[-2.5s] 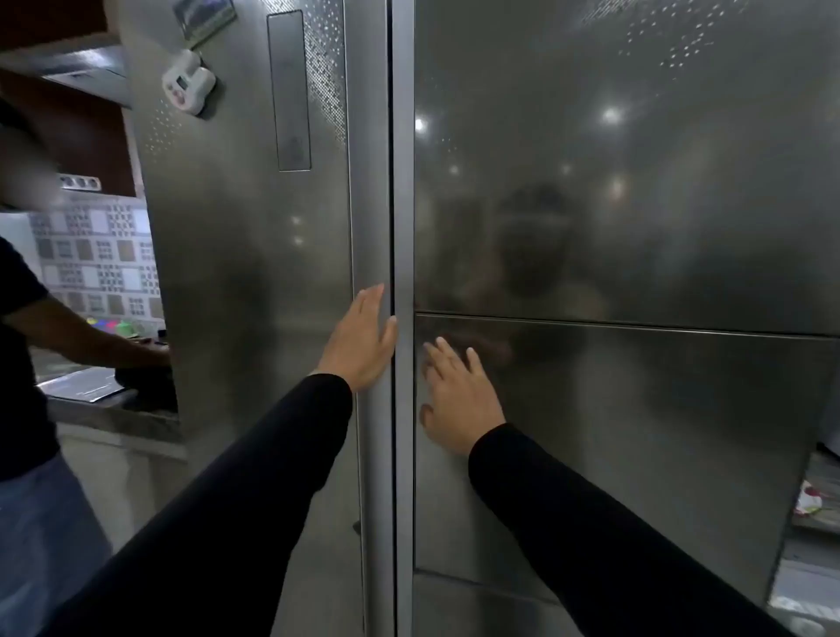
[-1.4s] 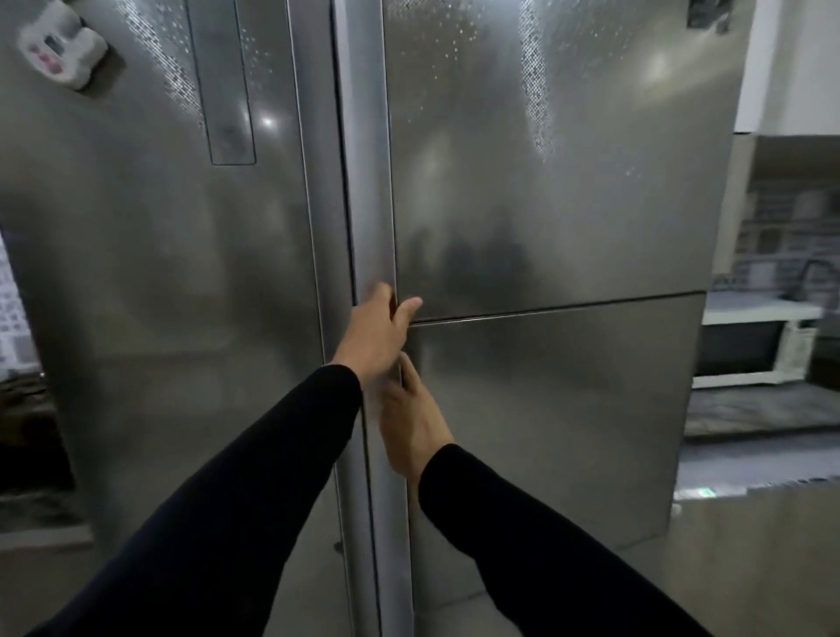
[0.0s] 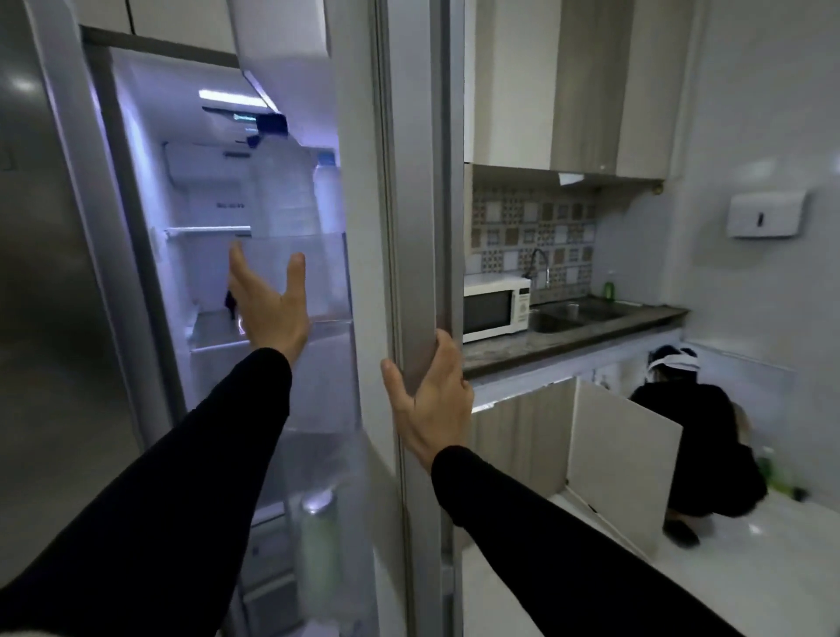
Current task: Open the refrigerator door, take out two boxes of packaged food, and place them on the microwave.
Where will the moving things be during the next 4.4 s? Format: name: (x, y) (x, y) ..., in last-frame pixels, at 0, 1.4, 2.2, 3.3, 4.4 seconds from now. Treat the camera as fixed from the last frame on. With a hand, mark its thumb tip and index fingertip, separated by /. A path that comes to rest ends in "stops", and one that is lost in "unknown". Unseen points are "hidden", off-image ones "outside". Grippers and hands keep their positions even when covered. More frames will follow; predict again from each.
stainless steel refrigerator door: (387, 341) (471, 352) stops
left hand: (295, 254)/(234, 239) (438, 293)/(406, 261) (205, 319)/(183, 303) (234, 301)/(232, 314) (259, 298)/(255, 322)
right hand: (387, 360)/(434, 328) (504, 296)/(542, 271) (286, 324)/(309, 317) (279, 294)/(295, 305) (271, 303)/(278, 311)

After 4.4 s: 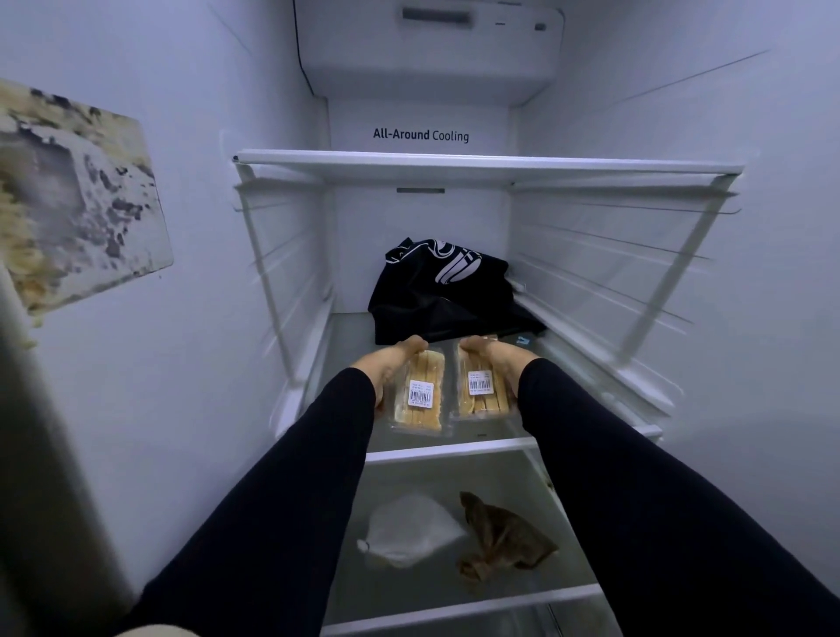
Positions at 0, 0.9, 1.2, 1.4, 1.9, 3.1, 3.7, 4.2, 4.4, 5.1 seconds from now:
clear sandwich box with barcode label: (420, 390) (418, 398) (438, 431) (441, 469) outside hidden hidden hidden hidden hidden
clear sandwich box with barcode label: (480, 381) (500, 381) (541, 423) (565, 467) outside hidden hidden hidden hidden hidden
left hand: (440, 339)/(419, 379) (421, 343)/(431, 379) (449, 365)/(458, 417) (458, 389)/(467, 451) outside unknown
right hand: (457, 345)/(468, 363) (482, 341)/(484, 366) (532, 375)/(511, 399) (557, 406)/(532, 442) outside unknown

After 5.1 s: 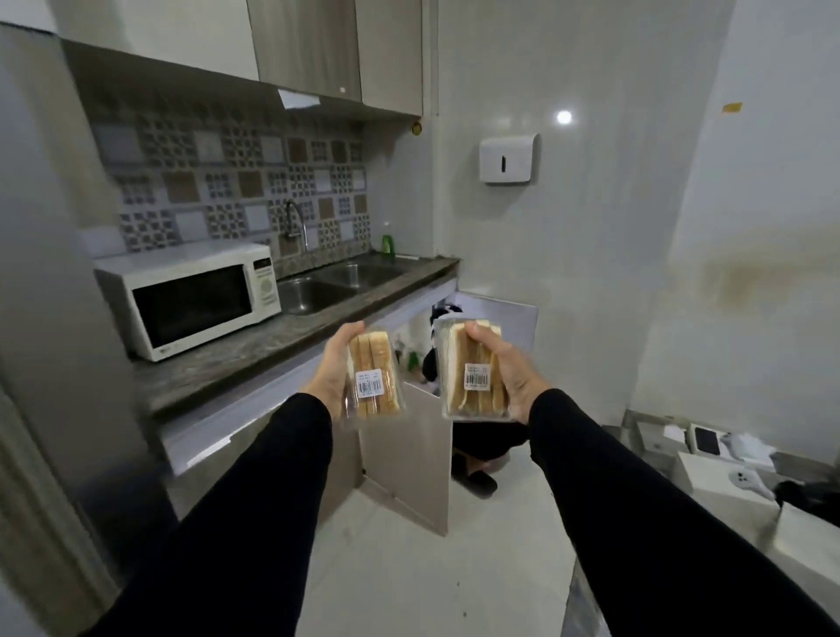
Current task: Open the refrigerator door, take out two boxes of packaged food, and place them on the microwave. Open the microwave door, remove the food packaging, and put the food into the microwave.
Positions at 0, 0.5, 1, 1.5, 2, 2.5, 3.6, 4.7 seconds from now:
clear sandwich box with barcode label: (371, 376) (307, 306) (231, 275) (192, 249) (174, 235) (168, 240) (169, 240) (186, 234)
clear sandwich box with barcode label: (474, 369) (381, 290) (293, 267) (238, 241) (210, 230) (204, 231) (200, 235) (217, 229)
left hand: (365, 324)/(381, 360) (295, 273)/(316, 291) (215, 254)/(231, 270) (174, 226)/(186, 241) (154, 218)/(140, 229) (146, 224)/(146, 250) (168, 228)/(133, 241) (70, 270)/(58, 292)
right hand: (463, 324)/(461, 350) (367, 267)/(363, 285) (278, 251)/(274, 265) (223, 230)/(222, 241) (191, 223)/(189, 237) (185, 224)/(190, 243) (177, 235)/(184, 226) (122, 257)/(119, 257)

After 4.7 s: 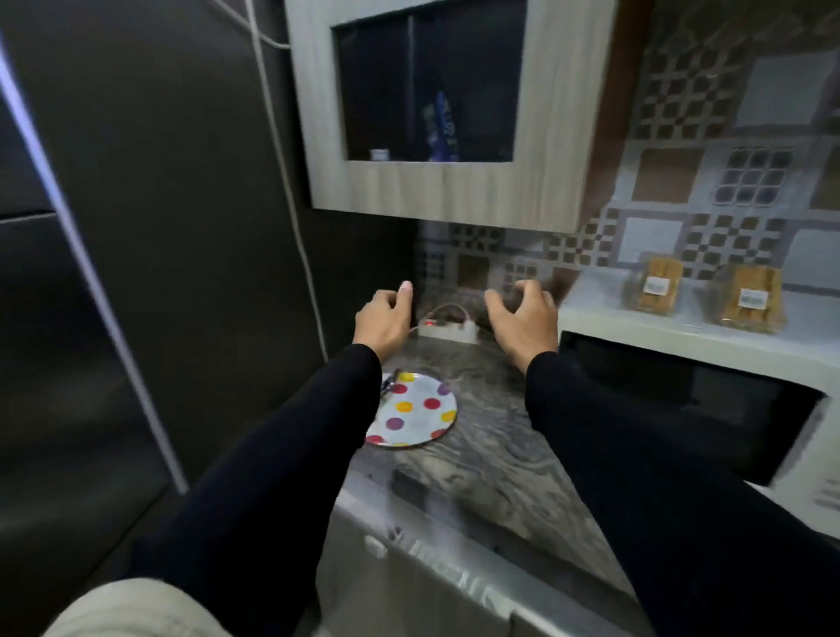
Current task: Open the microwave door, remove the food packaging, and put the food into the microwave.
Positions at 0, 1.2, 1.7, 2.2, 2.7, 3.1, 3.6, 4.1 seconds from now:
stainless steel refrigerator door: (55, 348) outside outside outside outside outside outside outside
right hand: (494, 288)/(516, 283) outside outside outside outside outside outside outside

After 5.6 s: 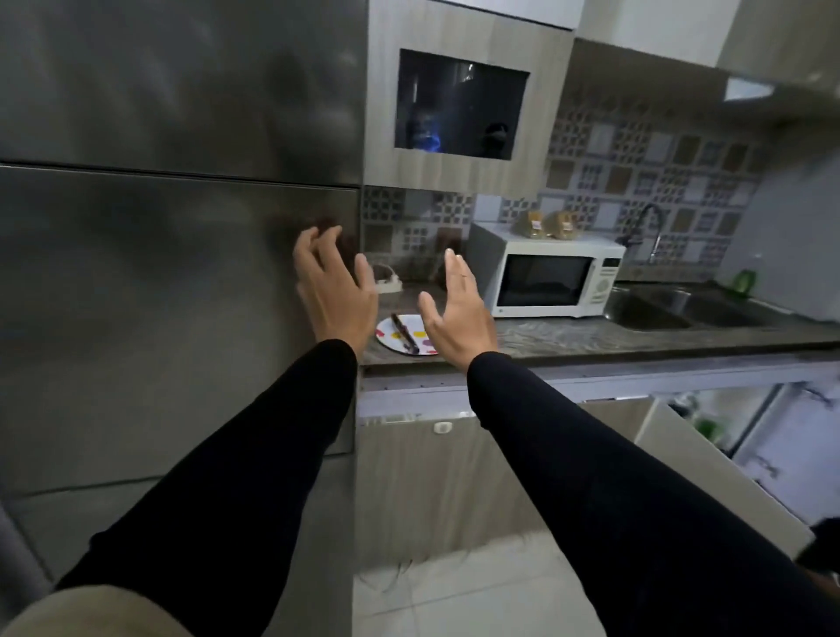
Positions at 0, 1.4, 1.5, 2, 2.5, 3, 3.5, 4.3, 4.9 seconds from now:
white microwave door with dark window: (542, 280) (542, 280) (542, 280) (542, 280) (541, 282) (544, 287) (549, 301) (504, 317) (494, 315)
left hand: (361, 257)/(340, 233) (552, 251)/(546, 243) (553, 249)/(545, 239) (548, 243)/(539, 231) (549, 244)/(538, 243) (558, 246)/(538, 238) (562, 250)/(544, 245) (540, 264)/(526, 262) (531, 255)/(520, 253)
right hand: (426, 291)/(451, 246) (592, 262)/(600, 257) (589, 260)/(594, 254) (581, 274)/(583, 268) (585, 282)/(584, 278) (593, 285)/(591, 283) (593, 256)/(588, 252) (542, 266)/(534, 277) (543, 262)/(532, 275)

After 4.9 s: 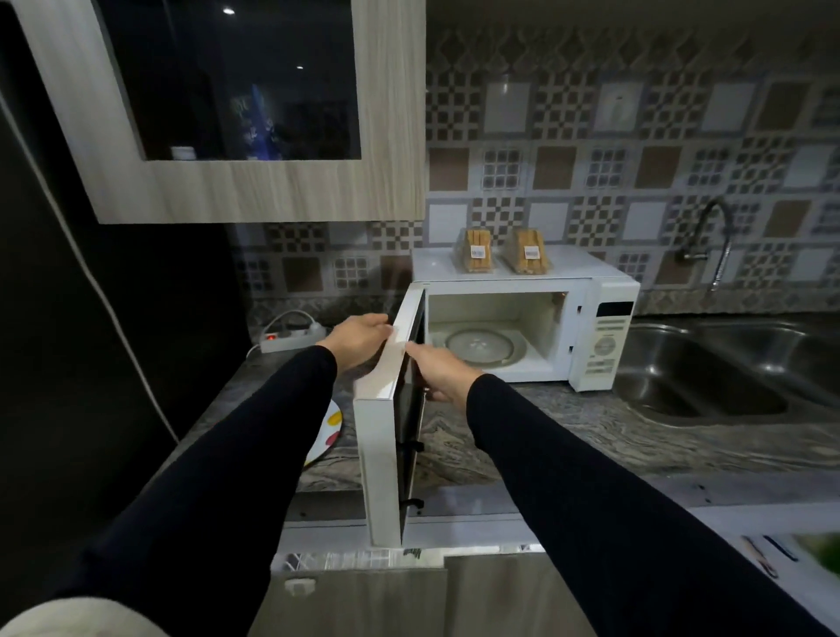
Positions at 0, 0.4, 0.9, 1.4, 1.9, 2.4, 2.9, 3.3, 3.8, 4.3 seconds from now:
clear sandwich box with barcode label: (476, 251) (476, 251) (476, 251) (478, 250) (479, 257) (496, 303) (488, 410) (480, 424) stops
clear sandwich box with barcode label: (528, 251) (528, 251) (528, 251) (522, 253) (530, 259) (548, 307) (551, 408) (544, 425) stops
left hand: (389, 326)/(386, 318) (466, 256)/(448, 252) (500, 245)/(469, 249) (501, 260)/(447, 238) (500, 264)/(451, 252) (520, 317)/(467, 289) (516, 425)/(459, 393) (506, 437)/(455, 414) (530, 432)/(516, 440) (557, 468)/(537, 453)
right hand: (403, 342)/(401, 360) (503, 285)/(509, 295) (544, 236)/(562, 244) (505, 247)/(533, 243) (515, 256)/(542, 252) (530, 309)/(564, 300) (534, 408)/(569, 397) (526, 426)/(558, 414) (558, 444)/(559, 438) (564, 457)/(557, 459)

